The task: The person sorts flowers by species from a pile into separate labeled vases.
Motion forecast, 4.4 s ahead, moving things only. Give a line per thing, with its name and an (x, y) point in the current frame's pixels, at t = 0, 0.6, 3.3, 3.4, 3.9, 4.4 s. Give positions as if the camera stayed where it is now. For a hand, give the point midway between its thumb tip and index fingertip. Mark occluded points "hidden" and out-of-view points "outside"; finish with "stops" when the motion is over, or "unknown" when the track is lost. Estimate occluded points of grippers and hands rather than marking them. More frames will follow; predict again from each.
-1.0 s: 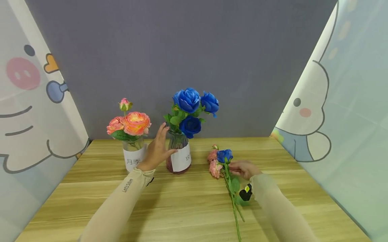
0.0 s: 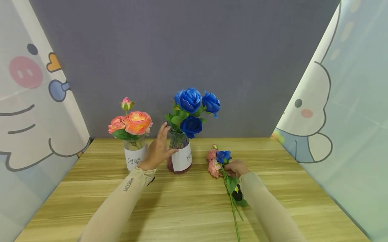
long-stemmed blue rose: (224, 159) (225, 153) hidden hidden (281, 84) (283, 73)

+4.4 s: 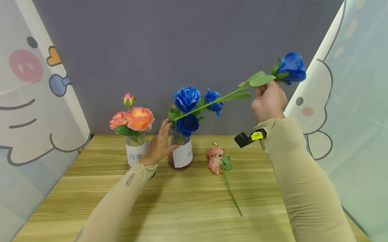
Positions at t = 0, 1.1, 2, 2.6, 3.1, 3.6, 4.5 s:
long-stemmed blue rose: (289, 71) (283, 56) (316, 44) (277, 52) (271, 55) (256, 66) (229, 78)
right hand: (270, 72) (263, 65) (289, 55) (260, 62) (252, 64) (241, 74) (217, 85)

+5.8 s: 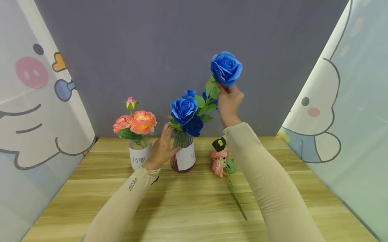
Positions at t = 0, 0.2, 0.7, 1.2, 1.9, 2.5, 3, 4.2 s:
long-stemmed blue rose: (226, 70) (220, 66) (208, 95) (202, 107) (206, 108) stops
left hand: (175, 139) (176, 138) (176, 138) (176, 137) (173, 144) (143, 155) (124, 154) (136, 150)
right hand: (217, 80) (214, 79) (200, 105) (197, 118) (207, 129) (235, 149) (248, 167) (236, 177)

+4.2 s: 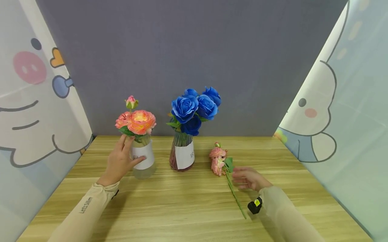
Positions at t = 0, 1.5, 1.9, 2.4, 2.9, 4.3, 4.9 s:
pink Chinese rose sprig: (221, 165) (219, 166) (220, 162) (228, 149) (240, 139) (260, 120) (246, 115)
right hand: (235, 176) (225, 185) (227, 181) (227, 168) (233, 161) (243, 133) (228, 129)

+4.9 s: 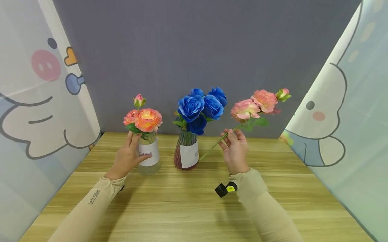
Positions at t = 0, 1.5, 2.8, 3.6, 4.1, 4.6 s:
pink Chinese rose sprig: (252, 115) (201, 108) (186, 87) (180, 83) (173, 96) (162, 109)
right hand: (233, 130) (181, 127) (163, 105) (160, 100) (153, 116) (148, 123)

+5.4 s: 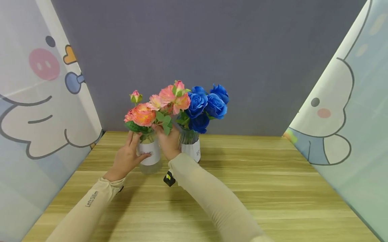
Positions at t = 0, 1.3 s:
pink Chinese rose sprig: (168, 106) (156, 109)

